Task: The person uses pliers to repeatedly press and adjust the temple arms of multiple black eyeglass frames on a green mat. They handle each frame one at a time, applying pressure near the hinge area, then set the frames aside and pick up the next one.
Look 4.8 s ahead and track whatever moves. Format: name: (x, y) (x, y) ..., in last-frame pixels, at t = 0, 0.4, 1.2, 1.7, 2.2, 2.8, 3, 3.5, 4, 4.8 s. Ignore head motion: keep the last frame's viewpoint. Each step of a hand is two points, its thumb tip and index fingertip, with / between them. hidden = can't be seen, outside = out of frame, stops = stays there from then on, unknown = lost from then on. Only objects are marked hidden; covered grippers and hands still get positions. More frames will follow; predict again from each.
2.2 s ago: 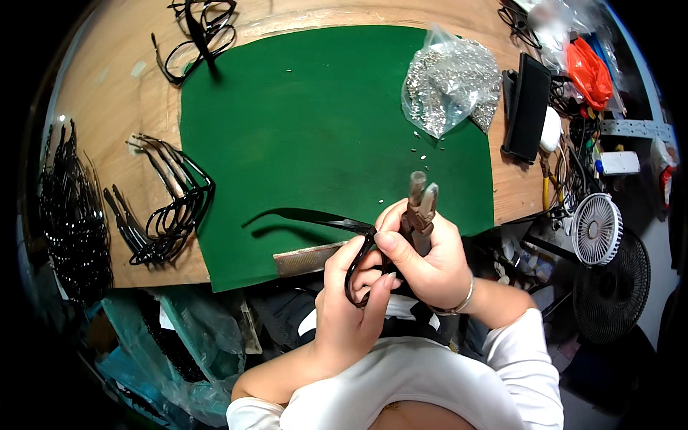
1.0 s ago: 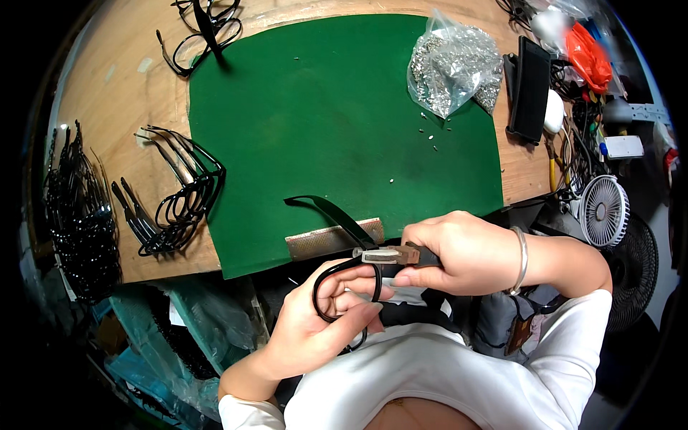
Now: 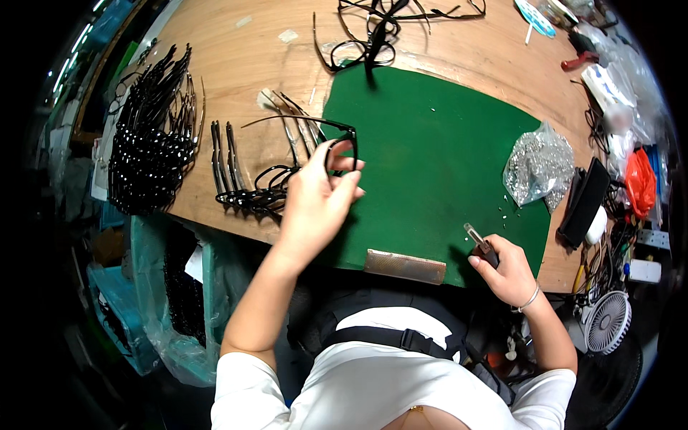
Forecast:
metal pliers with dark handles: (482, 246) (483, 238) (486, 236) (487, 235) (464, 254) (497, 229) (473, 231) (458, 230) (475, 257) (489, 247)
black eyeglass frame: (355, 55) (355, 55) (355, 55) (375, 81) (398, 28) (389, 202) (397, 208) (403, 197) (420, 207) (444, 203)
left hand: (358, 175)/(352, 148) (291, 198)/(289, 176) (331, 120)/(331, 91) (400, 99)/(389, 81) (363, 33)/(380, 50) (406, 274)/(382, 224) (415, 275)/(389, 225) (423, 274)/(385, 196) (441, 283)/(413, 211) (447, 290)/(437, 209)
right hand: (474, 260)/(482, 254) (475, 252)/(483, 247) (477, 247)/(485, 241) (478, 246)/(485, 241) (473, 268)/(474, 249) (493, 244)/(500, 233) (475, 246)/(479, 236) (465, 243)/(470, 234) (452, 272)/(455, 264) (466, 278)/(460, 278)

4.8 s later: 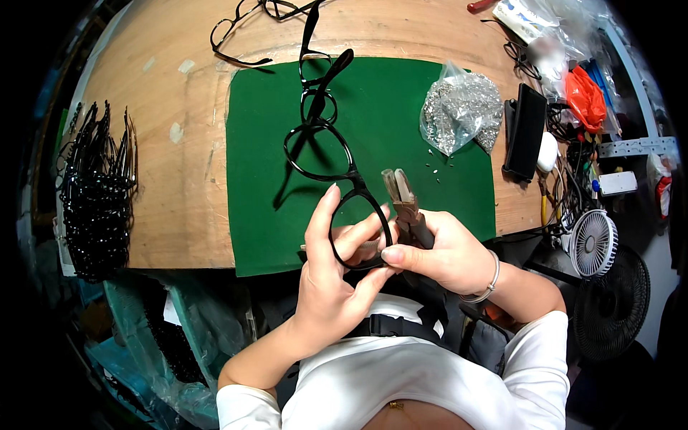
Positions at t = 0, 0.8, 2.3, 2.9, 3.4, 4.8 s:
metal pliers with dark handles: (407, 211) (399, 275) (433, 186) (427, 204) (417, 196) (430, 207)
black eyeglass frame: (346, 181) (344, 190) (364, 271) (374, 269) (381, 260) (373, 291)
left hand: (384, 267)/(334, 189) (378, 282)/(322, 195) (371, 277)/(367, 244) (383, 282)/(375, 239) (392, 284)/(380, 236) (383, 311)/(375, 250)
right hand: (389, 250)/(388, 252) (394, 298)/(412, 280) (439, 202)/(442, 192) (435, 217)/(439, 205) (391, 226)/(394, 233) (407, 244)/(403, 242)

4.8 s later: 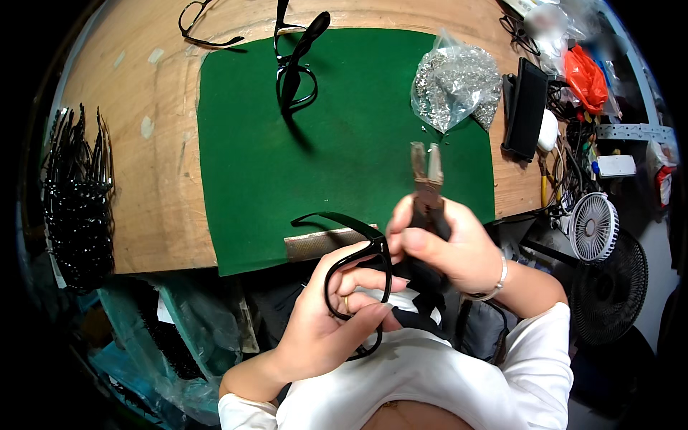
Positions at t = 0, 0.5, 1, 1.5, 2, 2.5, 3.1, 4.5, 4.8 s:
metal pliers with dark handles: (428, 193) (404, 263) (420, 246) (400, 194) (428, 190) (443, 157) (418, 168) (424, 195) (432, 232)
black eyeglass frame: (365, 290) (357, 301) (360, 294) (205, 199) (196, 220) stops
black eyeglass frame: (294, 64) (294, 64) (294, 64) (294, 64) (302, 103) (353, 164) (344, 171) (337, 156) (324, 160)
left hand: (377, 311)/(366, 243) (362, 319)/(367, 269) (372, 313)/(374, 258) (225, 223)/(216, 193) (285, 129)/(296, 126) (317, 207)/(301, 178) (383, 274)/(287, 175) (397, 261)/(317, 171) (379, 277)/(301, 175)
right hand: (402, 238)/(397, 233) (405, 290)/(405, 270) (419, 275)/(421, 262) (396, 220)/(403, 208) (429, 207)/(431, 183) (442, 178)/(446, 161) (423, 182)/(428, 172) (394, 242)/(393, 238) (428, 274)/(413, 259)

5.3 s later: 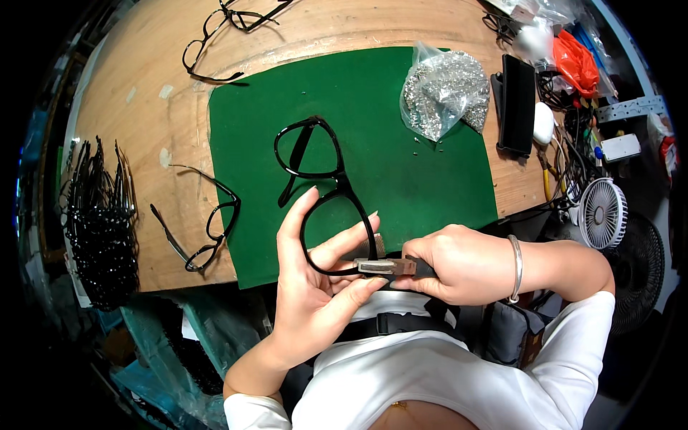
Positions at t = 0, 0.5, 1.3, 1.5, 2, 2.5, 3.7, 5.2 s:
metal pliers with dark handles: (401, 267) (417, 209) (425, 172) (407, 213) (417, 156) (408, 205) (406, 191) (417, 223)
black eyeglass frame: (335, 184) (314, 211) (360, 265) (352, 269) (371, 276) (374, 262) (380, 270) (362, 291)
left hand: (375, 278)/(310, 194) (362, 283)/(302, 214) (361, 274)/(371, 284) (357, 278)/(362, 269) (382, 292)/(370, 246) (391, 283)/(370, 235) (396, 295)/(381, 245) (375, 302)/(376, 256)
right hand: (400, 288)/(405, 267) (420, 221)/(421, 193) (422, 200)/(434, 162) (416, 223)/(423, 181) (422, 169)/(428, 161) (379, 230)/(385, 225) (387, 236)/(390, 227) (411, 244)/(416, 230)

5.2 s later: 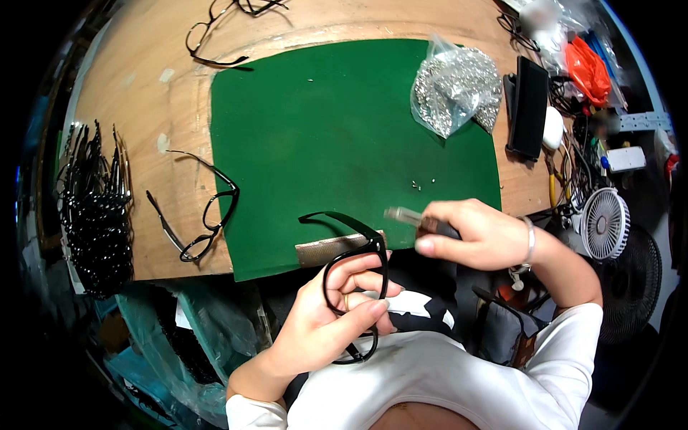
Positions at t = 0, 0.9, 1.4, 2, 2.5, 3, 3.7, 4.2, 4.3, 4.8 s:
metal pliers with dark handles: (426, 224) (421, 189) (422, 173) (444, 217) (443, 169) (445, 228) (422, 217) (417, 284) (413, 282) (419, 227)
black eyeglass frame: (209, 24) (209, 24) (261, 107) (272, 125) (308, 217) (338, 177) (353, 178) (347, 192) (348, 192) (343, 181)
left hand: (378, 305)/(382, 256) (234, 121)/(226, 79) (352, 122)/(356, 109) (215, 67)/(226, 67) (340, 303)/(273, 244) (395, 268)/(313, 195) (396, 276)/(323, 190) (382, 292)/(314, 201) (382, 289)/(316, 199) (382, 269)/(323, 189)
right hand: (418, 245)/(423, 230) (414, 206)/(421, 199) (414, 196)/(422, 196) (446, 231)/(447, 221) (443, 185)/(445, 173) (415, 247)/(421, 235) (406, 267)/(396, 257) (412, 310)/(416, 293) (405, 308)/(416, 291) (416, 249)/(422, 207)

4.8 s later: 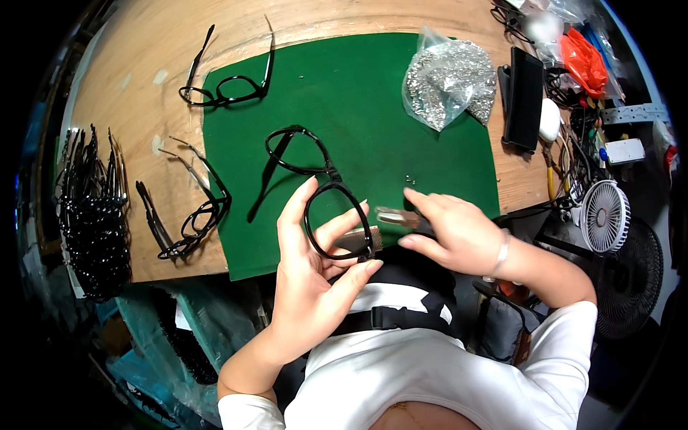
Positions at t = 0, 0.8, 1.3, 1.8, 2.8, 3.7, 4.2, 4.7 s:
metal pliers with dark handles: (412, 221) (413, 163) (402, 187) (416, 217) (417, 239) (419, 192) (437, 173) (418, 165)
black eyeglass frame: (328, 177) (339, 260) (347, 256) (323, 300) (343, 293) hidden hidden hidden
black eyeglass frame: (218, 94) (218, 94) (218, 94) (218, 94) (218, 94) (218, 94) (240, 138) (293, 201)
left hand: (373, 265)/(310, 187) (358, 276)/(358, 266) (380, 278)/(360, 230) (369, 315)/(363, 255) (374, 313)/(376, 258) (177, 150)/(166, 131) (186, 168)/(206, 178) (348, 288)/(254, 197)
right hand: (409, 243)/(414, 201) (413, 181)/(420, 172) (370, 222)/(375, 223) (401, 261)/(402, 251) (411, 263)/(424, 260) (407, 218)/(415, 220) (430, 194)/(436, 183) (419, 184)/(425, 175)

